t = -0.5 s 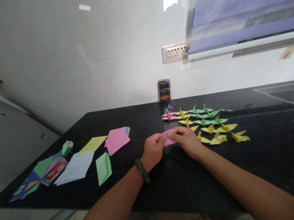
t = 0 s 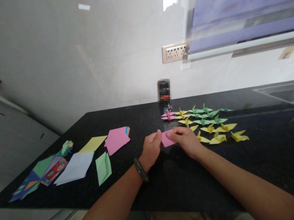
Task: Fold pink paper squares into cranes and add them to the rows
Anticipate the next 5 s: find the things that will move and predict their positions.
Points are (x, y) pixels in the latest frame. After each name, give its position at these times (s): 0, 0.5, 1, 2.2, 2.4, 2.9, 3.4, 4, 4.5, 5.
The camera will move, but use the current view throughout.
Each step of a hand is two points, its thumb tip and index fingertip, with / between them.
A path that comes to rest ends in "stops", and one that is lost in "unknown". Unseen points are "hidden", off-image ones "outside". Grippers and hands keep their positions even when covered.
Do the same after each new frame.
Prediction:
folded pink origami paper: (168, 138) (165, 130) (167, 130) (173, 142) (166, 132) (168, 137) (166, 134) (167, 136) (167, 138) (165, 140)
left hand: (162, 131)/(165, 143) (167, 134)/(168, 142) (168, 136)/(169, 143) (171, 139)/(169, 142) (165, 134)/(163, 135) (167, 135)/(166, 136) (166, 133)/(165, 132) (162, 131)/(166, 133) (162, 132)/(164, 133) (163, 132)/(163, 136)
right hand: (167, 133)/(170, 138) (165, 136)/(167, 136) (172, 126)/(172, 130) (169, 130)/(171, 137) (168, 131)/(169, 131) (169, 134)/(166, 128) (169, 132)/(169, 131) (171, 134)/(164, 132) (172, 138)/(163, 138) (171, 142)/(162, 141)

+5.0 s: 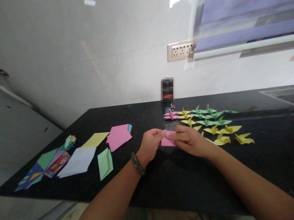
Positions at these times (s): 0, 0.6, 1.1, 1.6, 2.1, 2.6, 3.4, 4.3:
folded pink origami paper: (168, 139) (168, 138) (169, 139) (171, 138) (174, 135) (166, 134) stops
left hand: (166, 130)/(166, 135) (165, 131)/(166, 135) (171, 136)/(167, 136) (162, 126)/(168, 136) (172, 137)/(169, 141) (167, 132)/(169, 136) stops
right hand: (174, 141)/(165, 139) (168, 138)/(177, 141) (169, 139)/(177, 141) (171, 137)/(179, 140) (173, 130)/(176, 136) (174, 130)/(173, 127) (172, 135)/(174, 134) (174, 137)/(167, 135)

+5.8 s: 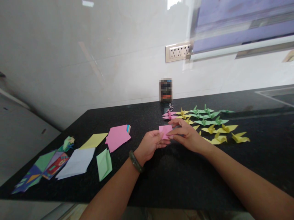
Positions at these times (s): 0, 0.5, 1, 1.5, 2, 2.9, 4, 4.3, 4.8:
left hand: (166, 132)/(168, 136) (169, 136)/(173, 134) (172, 136)/(172, 134) (170, 134)/(170, 134) (171, 136)/(171, 133) (170, 137)/(168, 134) (161, 127)/(166, 133) (165, 132)/(165, 136) (165, 132)/(164, 136)
right hand: (171, 136)/(167, 137) (171, 131)/(171, 133) (170, 132)/(170, 135) (171, 132)/(171, 135) (171, 133)/(172, 135) (170, 131)/(169, 124) (169, 131)/(169, 124) (167, 135)/(168, 132) (167, 134)/(168, 138)

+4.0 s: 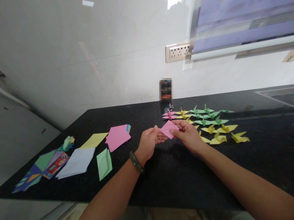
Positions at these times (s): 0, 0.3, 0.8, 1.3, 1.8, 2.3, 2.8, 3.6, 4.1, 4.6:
folded pink origami paper: (169, 130) (168, 131) (167, 133) (167, 129) (166, 129) (166, 127) (167, 128) (168, 130) (167, 134) (168, 136)
left hand: (161, 127)/(166, 133) (165, 131)/(164, 135) (165, 131)/(164, 136) (158, 124)/(164, 135) (163, 129)/(166, 133) (163, 129)/(167, 132) (170, 133)/(170, 135) (166, 133)/(167, 137) stops
right hand: (169, 131)/(168, 124) (167, 135)/(168, 132) (167, 133)/(167, 138) (171, 132)/(166, 130) (170, 135)/(165, 135) (170, 131)/(167, 132) (171, 130)/(170, 133) (169, 134)/(168, 123) (165, 140)/(166, 136) (163, 141)/(165, 142)

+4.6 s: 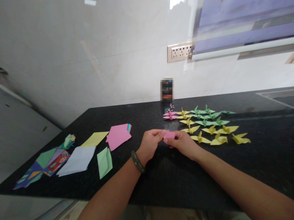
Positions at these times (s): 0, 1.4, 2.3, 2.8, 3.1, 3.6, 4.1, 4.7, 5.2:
left hand: (166, 131)/(169, 132) (165, 129)/(167, 130) (161, 126)/(166, 131) (165, 129)/(168, 134) (165, 129)/(166, 133) (165, 131)/(167, 134) (162, 127)/(167, 134) (165, 131)/(167, 136) (165, 130)/(167, 136)
right hand: (164, 140)/(165, 142) (171, 136)/(164, 134) (169, 138)/(163, 137) (168, 140)/(163, 140) (167, 137)/(168, 136) (165, 138)/(168, 140) stops

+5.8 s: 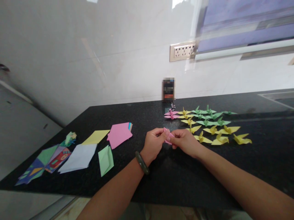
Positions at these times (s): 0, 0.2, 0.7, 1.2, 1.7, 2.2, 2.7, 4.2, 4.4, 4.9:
folded pink origami paper: (168, 136) (169, 134) (171, 133) (172, 131) (170, 134) (168, 137) (167, 135) (170, 139) (170, 139) (170, 136)
right hand: (165, 138)/(171, 143) (166, 136)/(171, 141) (168, 134)/(173, 139) (169, 131)/(173, 138) (167, 136)/(173, 141) (166, 140)/(172, 145) (167, 136)/(172, 143) (171, 134)/(171, 133) (172, 135)/(171, 134) (173, 132)/(169, 131)

